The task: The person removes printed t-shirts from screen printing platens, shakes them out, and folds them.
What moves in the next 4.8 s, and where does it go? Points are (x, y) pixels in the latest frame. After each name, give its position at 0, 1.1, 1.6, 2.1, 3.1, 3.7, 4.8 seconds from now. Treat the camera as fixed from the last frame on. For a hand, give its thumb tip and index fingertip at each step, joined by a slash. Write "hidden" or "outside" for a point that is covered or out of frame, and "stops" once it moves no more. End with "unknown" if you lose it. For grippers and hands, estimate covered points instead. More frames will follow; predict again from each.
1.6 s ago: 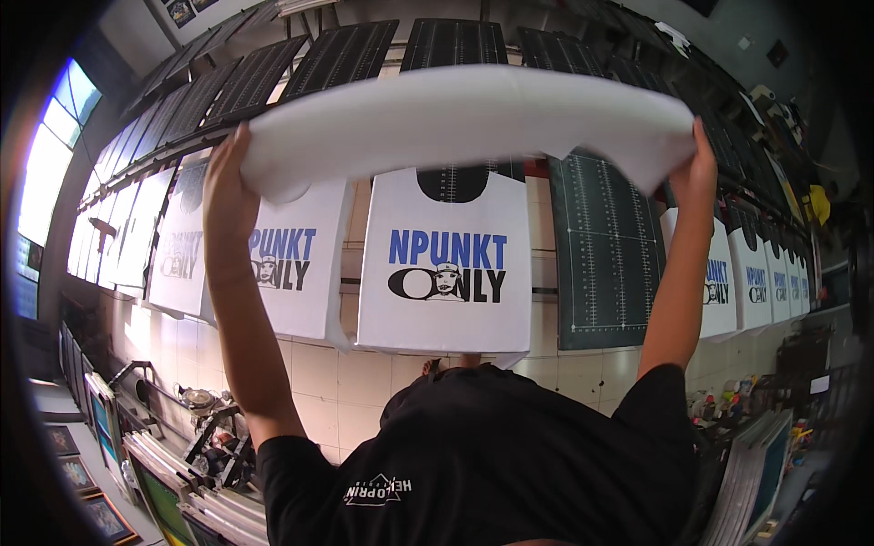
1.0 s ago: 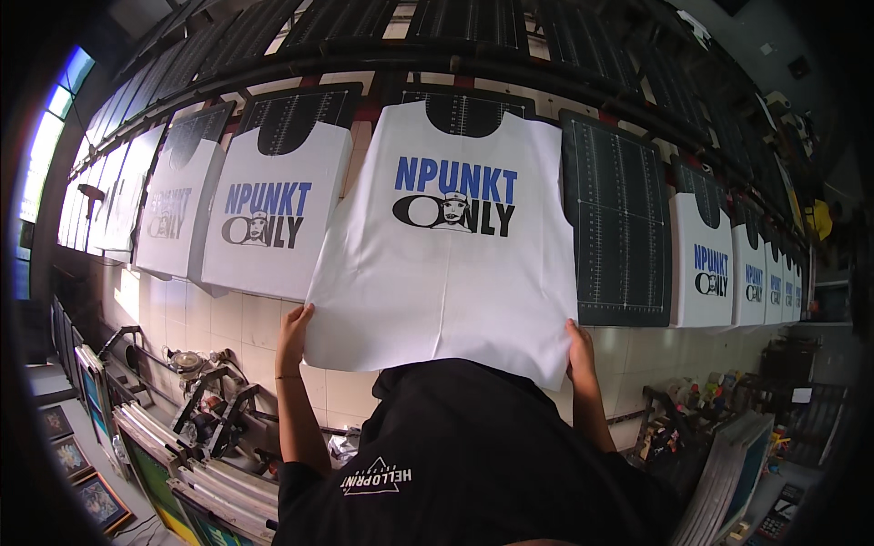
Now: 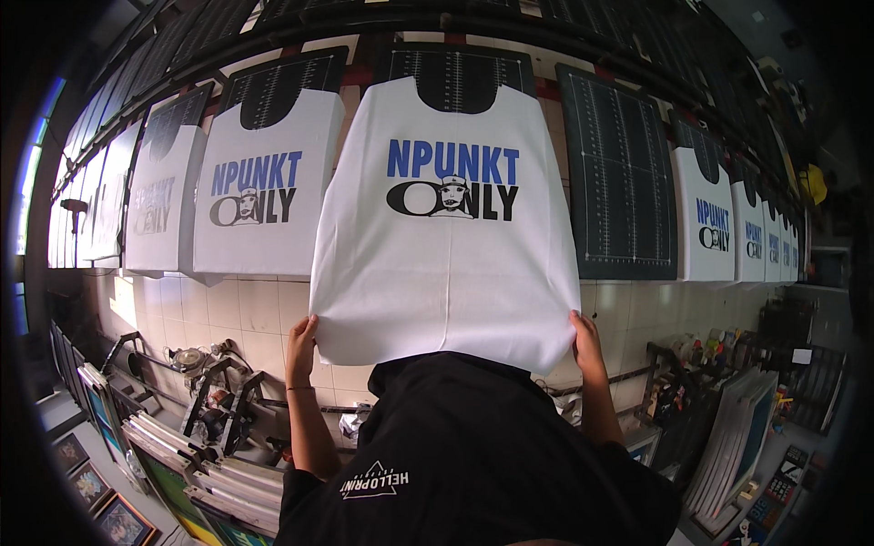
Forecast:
white printed t-shirt: (448, 222) (449, 202) (448, 196) outside (138, 110) (246, 210) (256, 195)
left hand: (313, 317)/(324, 323) (341, 258)/(357, 259) (327, 282)/(335, 281) outside (68, 122)/(78, 113) (175, 265)/(182, 261) (195, 234)/(200, 226)
right hand: (575, 313)/(565, 316) (554, 261)/(531, 265) (567, 280)/(557, 277) (707, 49)/(687, 35) outside (366, 255)/(371, 254) (349, 237)/(372, 234)

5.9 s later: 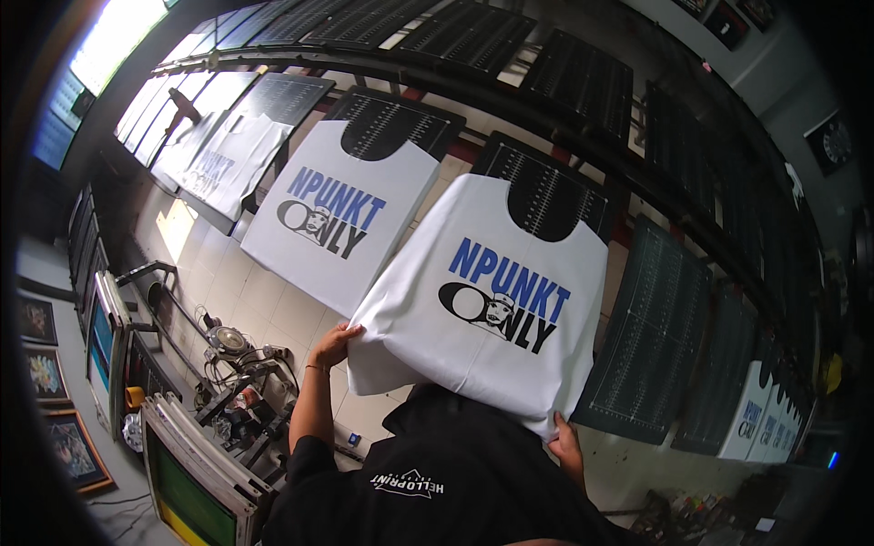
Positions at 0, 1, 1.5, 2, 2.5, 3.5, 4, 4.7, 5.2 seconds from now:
white printed t-shirt: (489, 303) (349, 60) (238, 141) (274, 217) (315, 244) (321, 223) (326, 219) (327, 215) (340, 227)
left hand: (359, 327)/(367, 329) (165, 28)/(186, 16) (171, 70)/(183, 67) (193, 204)/(202, 198) (224, 262)/(230, 260) (246, 207)/(256, 204) (286, 137)/(293, 139) (280, 185)/(276, 166) (263, 222)/(275, 232)
right hand: (556, 414)/(552, 405) (815, 288)/(798, 249) (504, 102)/(506, 109) (410, 310)/(416, 306) (390, 350)/(391, 346) (404, 294)/(420, 290) (447, 196)/(451, 197) (403, 249)/(429, 246) (406, 288)/(390, 289)

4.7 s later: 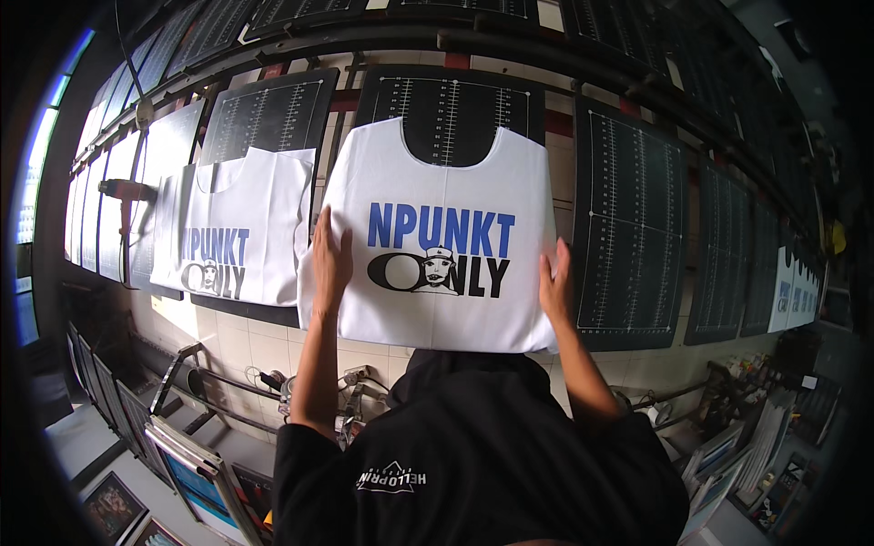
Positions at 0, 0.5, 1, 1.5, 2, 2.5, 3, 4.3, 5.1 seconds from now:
white printed t-shirt: (440, 248) (437, 245) (437, 251) (438, 246) (502, 172) (518, 291) (531, 228) (725, 377) (524, 227)
left hand: (344, 232)/(323, 210) (332, 281)/(347, 281) (313, 306)/(317, 305) (246, 173)/(261, 171) (150, 146)/(181, 122) (247, 141)/(269, 132) (337, 290)/(337, 263) (110, 252)/(102, 198) (358, 131)/(365, 133)
right hand: (547, 257)/(563, 242) (543, 286)/(515, 288) (552, 314)/(550, 313) (630, 197)/(610, 195) (769, 222)/(750, 196) (759, 251)/(743, 238) (670, 303)/(666, 291) (826, 366)/(826, 348) (673, 188)/(665, 180)

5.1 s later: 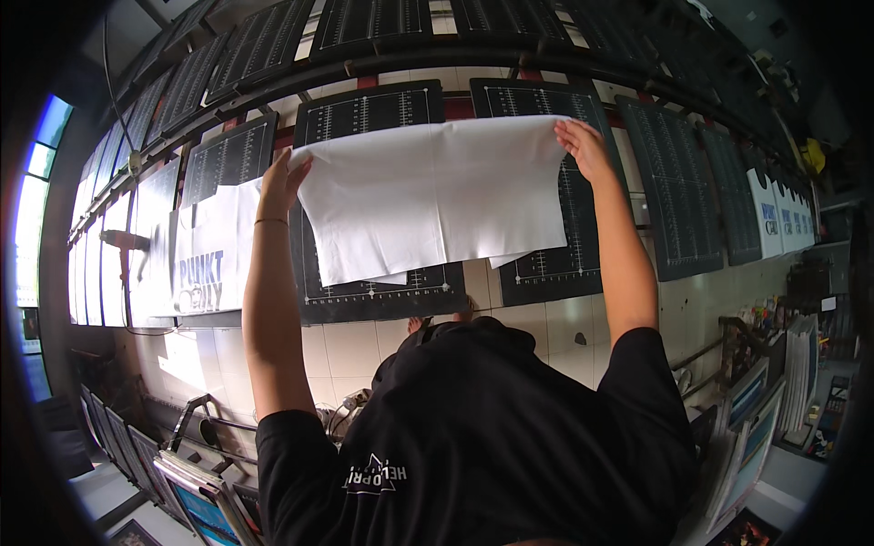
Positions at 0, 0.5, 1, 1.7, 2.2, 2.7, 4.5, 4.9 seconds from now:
white printed t-shirt: (437, 198) (435, 200) (435, 200) (435, 200) (435, 200) (438, 203) (437, 228) (415, 219)
left hand: (289, 152)/(297, 154) (456, 226)/(450, 201) (496, 232)/(490, 200) (497, 233)/(492, 199) (408, 209)/(397, 182) (320, 168)/(316, 153) (296, 303)/(295, 308) (258, 299)/(265, 298)
right hand: (571, 123)/(566, 121) (488, 174)/(493, 136) (488, 165)/(475, 132) (479, 171)/(461, 141) (456, 198)/(458, 167) (533, 132)/(532, 117) (575, 249)/(588, 237) (324, 270)/(326, 269)

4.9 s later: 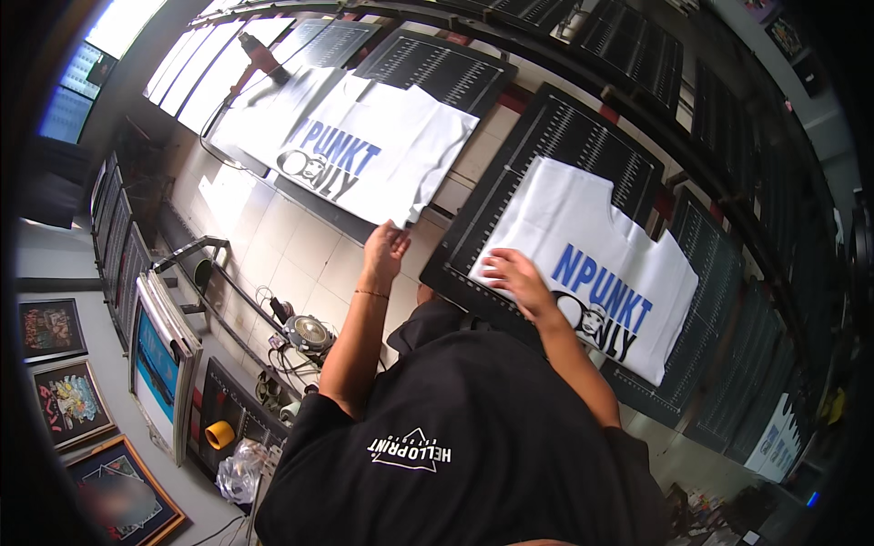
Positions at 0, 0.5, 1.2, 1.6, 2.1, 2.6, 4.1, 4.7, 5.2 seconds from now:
folded white printed t-shirts: (355, 147) (347, 137) (522, 230) (683, 247) (657, 295) (689, 208) (590, 275) (605, 271) (617, 282)
left hand: (384, 224)/(389, 225) (269, 161)/(283, 165) (353, 65)/(369, 68) (467, 117)/(482, 117) (481, 109)/(492, 111) (521, 92)/(524, 82) (517, 163)/(507, 157) (512, 171)/(499, 167) (450, 267)/(440, 266)
right hand: (497, 261)/(490, 256) (383, 188)/(382, 193) (767, 349)/(759, 332) (774, 375)/(772, 367) (779, 365)/(776, 357) (776, 336)/(773, 328) (686, 271)/(691, 264) (694, 286)/(701, 282) (667, 362)/(664, 365)

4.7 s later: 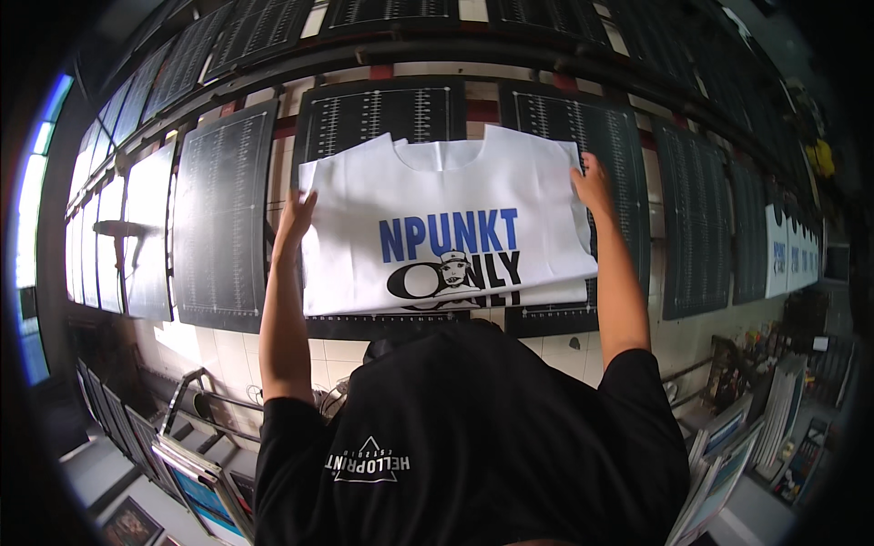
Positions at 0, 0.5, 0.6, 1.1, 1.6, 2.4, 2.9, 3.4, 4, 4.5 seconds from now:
folded white printed t-shirts: (448, 225) (455, 243) (454, 247) (444, 252) (467, 239) (792, 364) (793, 244) (743, 238) (775, 237) (775, 237)
left hand: (313, 198)/(305, 200) (313, 314)/(309, 316) (311, 315)/(310, 318) (304, 308)/(306, 312) (309, 303)/(319, 293) (746, 234)/(743, 219) (764, 163)/(760, 164) (665, 251)/(656, 248) (766, 256)/(763, 248) (754, 254)/(746, 251)
right hand: (572, 170)/(580, 160) (587, 265)/(589, 267) (587, 272)/(588, 275) (591, 287)/(589, 291) (570, 279)/(567, 284) (789, 382)/(789, 373) (813, 268)/(811, 268) (745, 272)/(740, 273) (786, 276)/(782, 275) (776, 268)/(766, 269)

